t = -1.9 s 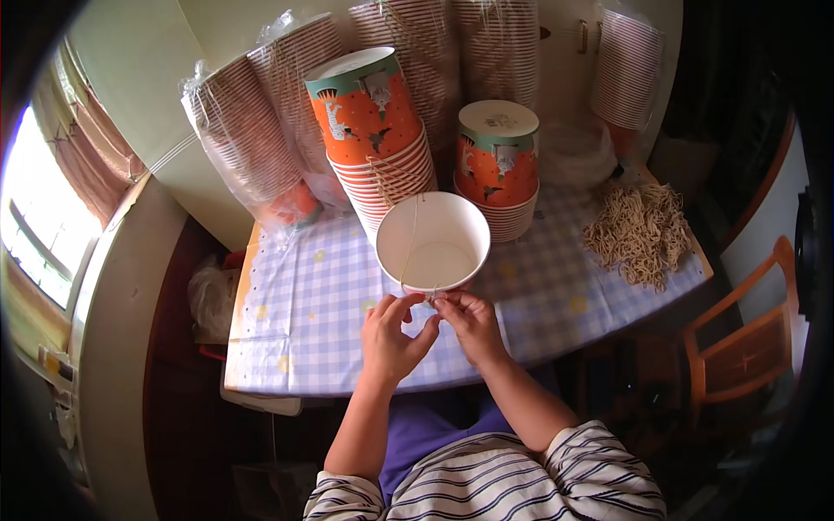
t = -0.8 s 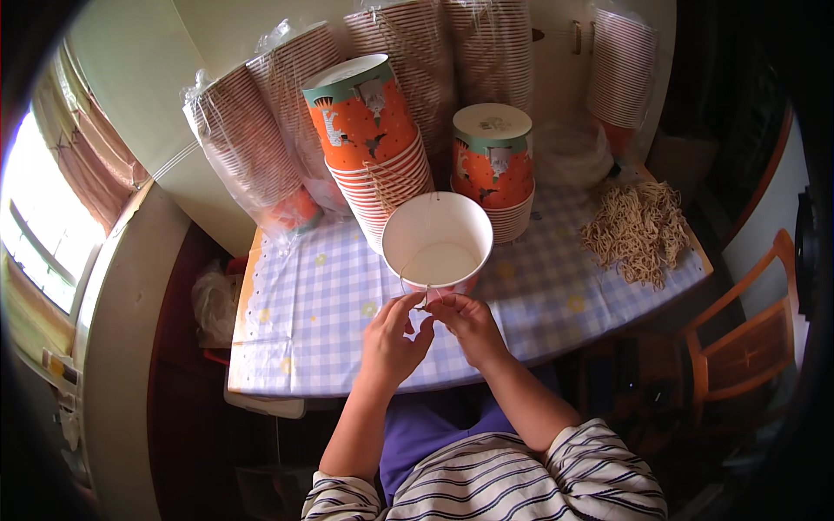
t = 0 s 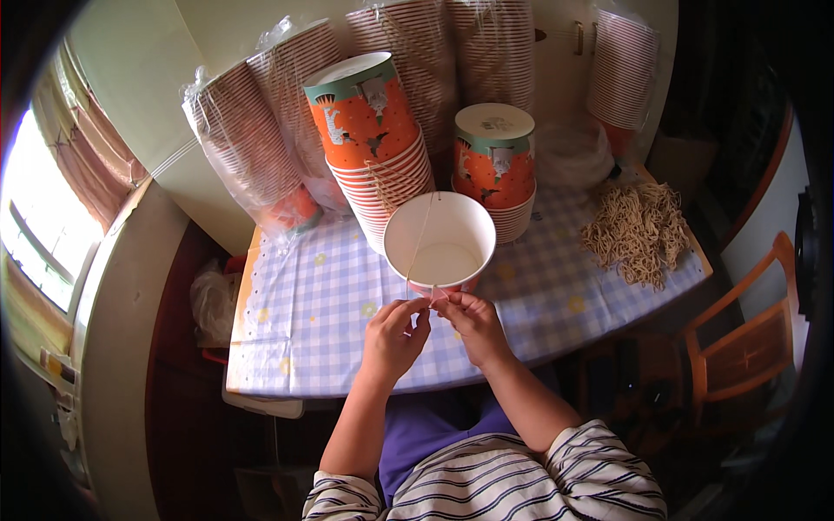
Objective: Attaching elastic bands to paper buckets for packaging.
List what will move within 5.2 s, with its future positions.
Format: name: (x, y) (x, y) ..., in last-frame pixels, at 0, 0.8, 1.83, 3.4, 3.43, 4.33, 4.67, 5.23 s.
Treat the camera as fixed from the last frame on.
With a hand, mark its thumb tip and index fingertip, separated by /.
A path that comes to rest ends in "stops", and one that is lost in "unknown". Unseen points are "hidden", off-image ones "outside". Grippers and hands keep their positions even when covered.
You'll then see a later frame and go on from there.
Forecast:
tan elastic band: (413, 260) (409, 262) (407, 263) (395, 263) (395, 263) (407, 263) (420, 264) (424, 261)
left hand: (425, 313)/(426, 302) (418, 313)/(418, 305) (422, 324)/(421, 317) (406, 329)/(412, 316) (411, 329)/(417, 315) (440, 323)/(441, 317) stops

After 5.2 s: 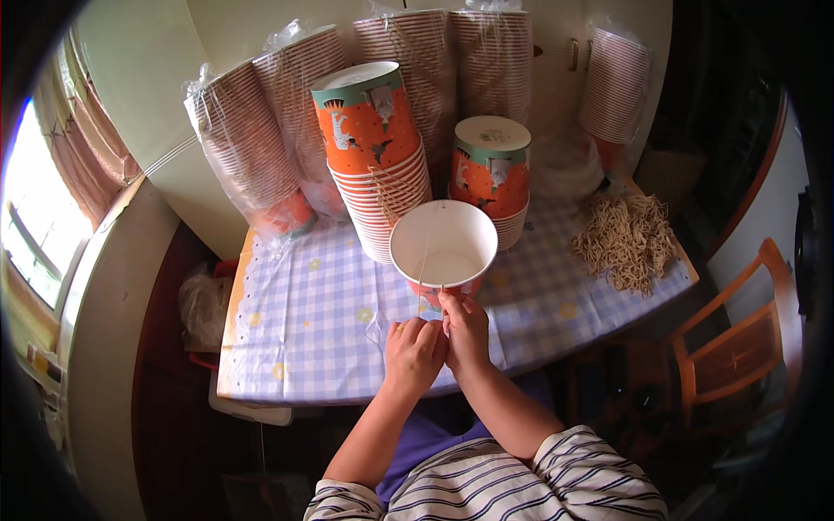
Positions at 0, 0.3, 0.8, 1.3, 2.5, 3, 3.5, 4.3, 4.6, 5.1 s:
orange paper bucket: (443, 251) (445, 249) (443, 258) (445, 254) (422, 267) (423, 268) (422, 268) (426, 271) (419, 288) (401, 283)
tan elastic band: (422, 267) (422, 264) (443, 283) (501, 238) (445, 318) (446, 319) (444, 318) (446, 320) (477, 284) (452, 283)
left hand: (437, 333)/(439, 327) (437, 332)/(440, 327) (420, 325)/(425, 313) (412, 300)/(432, 268) (434, 316)/(434, 308) (436, 317)/(449, 297) (435, 317)/(445, 300) (432, 322)/(439, 309) (361, 312)/(371, 294) (457, 313)/(447, 288)
right hand: (446, 292)/(436, 291) (446, 289)/(441, 295) (450, 257)/(426, 241) (512, 234)/(506, 231) (440, 319)/(438, 321) (440, 320)/(436, 319) (441, 323)/(439, 320) (447, 325)/(444, 324) (499, 283)/(499, 282) (453, 295)/(452, 290)

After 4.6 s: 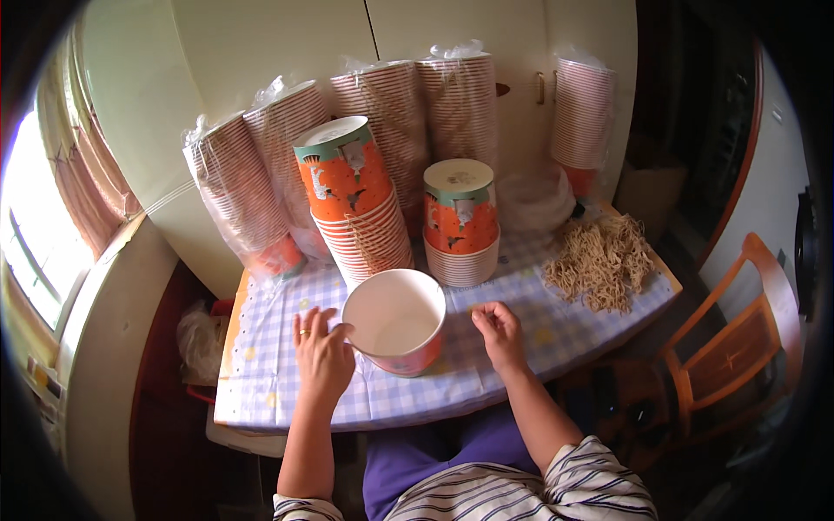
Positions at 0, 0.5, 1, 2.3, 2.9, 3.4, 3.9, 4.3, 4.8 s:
orange paper bucket: (394, 322) (374, 317) (374, 312) (383, 312) (448, 226) (335, 104) (327, 146) (335, 163) (334, 164)
tan elastic band: (450, 317) (424, 317) (415, 324) hidden (450, 234) (364, 137) (353, 165) (359, 181) (358, 183)
left hand: (342, 345)/(350, 329) (427, 342)/(418, 321) (418, 336)/(409, 325) (389, 350)/(388, 343) (384, 334)/(373, 324) (389, 316)/(387, 310) stops
right hand: (470, 314)/(471, 313) (427, 327)/(427, 323) (420, 330)/(421, 330) (426, 360)/(436, 339) (505, 268)/(510, 253) (408, 65)/(403, 63) (359, 97)/(360, 98) (355, 115)/(359, 116) (356, 118)/(358, 118)

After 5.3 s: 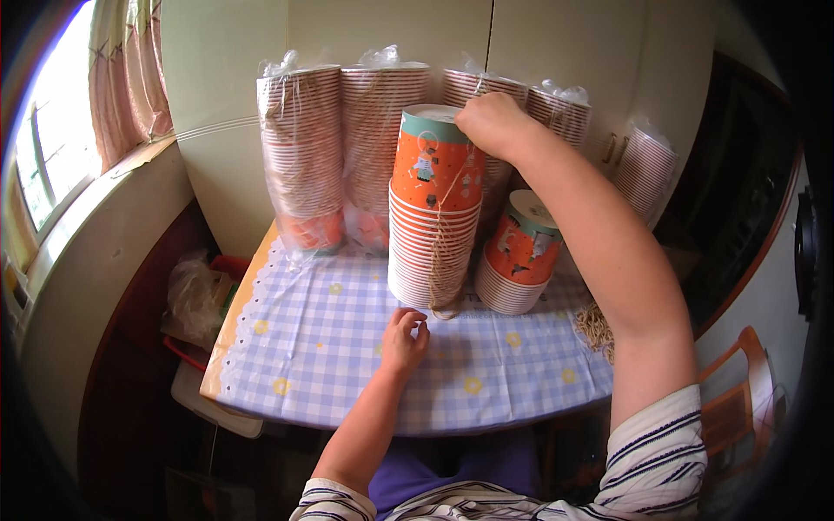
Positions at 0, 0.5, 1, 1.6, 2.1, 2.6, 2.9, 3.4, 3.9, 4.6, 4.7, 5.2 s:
orange paper bucket: (438, 159) (479, 175) stops
orange paper bucket: (524, 240) (524, 240) (524, 237) (544, 218) (615, 223) (497, 310) (493, 317) (510, 332) (498, 334) (529, 334) (535, 332) (552, 323)
left hand: (422, 325)/(424, 317) (424, 326)/(424, 319) (431, 331)/(425, 324) (430, 329)/(422, 322) (431, 327)/(422, 322) (429, 326)/(420, 319) (429, 325)/(419, 321) (429, 325)/(421, 320) (429, 325)/(421, 320) (428, 326)/(421, 322) (428, 326)/(420, 321) (409, 310)/(400, 303)
right hand: (477, 125)/(476, 127) (517, 166)/(515, 159) (528, 235)/(536, 218) (550, 210)/(559, 198) (664, 240)/(660, 242) (535, 327)/(524, 324) (529, 338)/(520, 344) (558, 338)/(558, 306) (528, 358)/(533, 348) (505, 359)/(512, 348) (509, 352)/(517, 341) (514, 232)/(507, 232)

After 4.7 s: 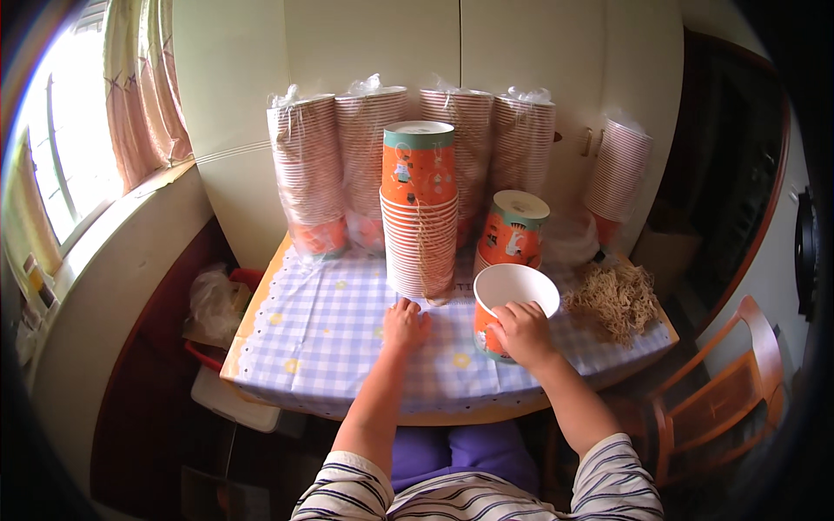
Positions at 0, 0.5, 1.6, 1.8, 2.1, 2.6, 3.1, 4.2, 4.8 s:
orange paper bucket: (418, 163) (418, 163) (418, 163) (418, 163) (434, 157) (412, 160) (446, 164) (410, 166) (356, 175)
tall stack of orange buckets with bands: (420, 225) (420, 225) (420, 225) (420, 225) (430, 221) (410, 219) (460, 214) (427, 218) (369, 238)
left hand: (424, 315)/(417, 311) (406, 300)/(398, 294) (312, 221)/(323, 224) (321, 229)/(316, 230) (327, 210)/(340, 205) (298, 199)/(313, 205) (349, 167)/(325, 132) (340, 186)/(306, 154) (301, 256)/(311, 261)
right hand: (492, 327)/(497, 316) (486, 220)/(484, 223) (434, 210)/(426, 229) (448, 204)/(444, 215) (416, 193)/(403, 198) (356, 254)/(379, 244) (399, 349)/(398, 341) (391, 372)/(388, 366) (389, 373)/(386, 366)

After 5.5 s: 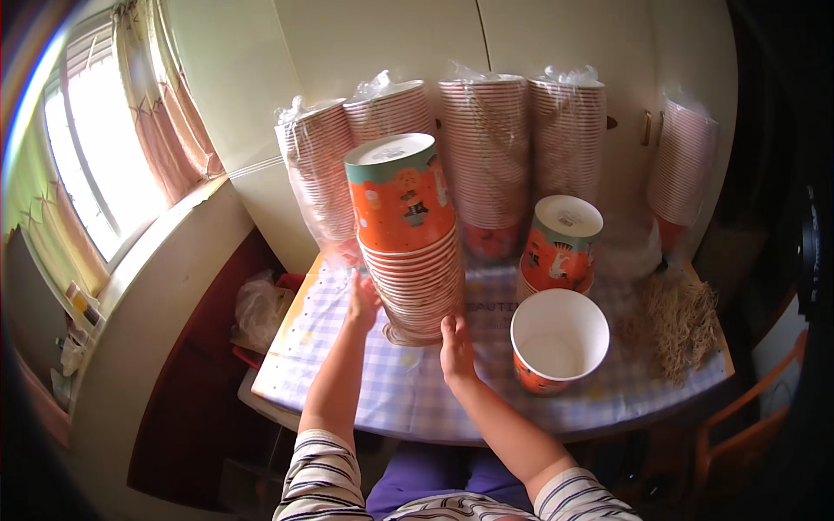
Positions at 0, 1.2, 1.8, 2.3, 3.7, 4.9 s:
orange paper bucket: (400, 194) (442, 173) (437, 173) (438, 172) (428, 177) (428, 177)
tall stack of orange buckets with bands: (413, 263) (447, 246) (442, 245) (444, 242) (438, 246) (438, 246)
orange paper bucket: (558, 341) (558, 341) (558, 341) (558, 341) (514, 348) (508, 343)
left hand: (354, 270)/(383, 270) (402, 283)/(413, 278) (423, 306)/(414, 296) (433, 312)/(420, 297) (430, 316)/(417, 302) (426, 320)/(416, 305)
right hand: (444, 317)/(446, 307) (497, 278)/(493, 276) (473, 303)/(477, 301) (468, 312)/(479, 299) (535, 383)/(534, 375) (592, 331)/(591, 333)

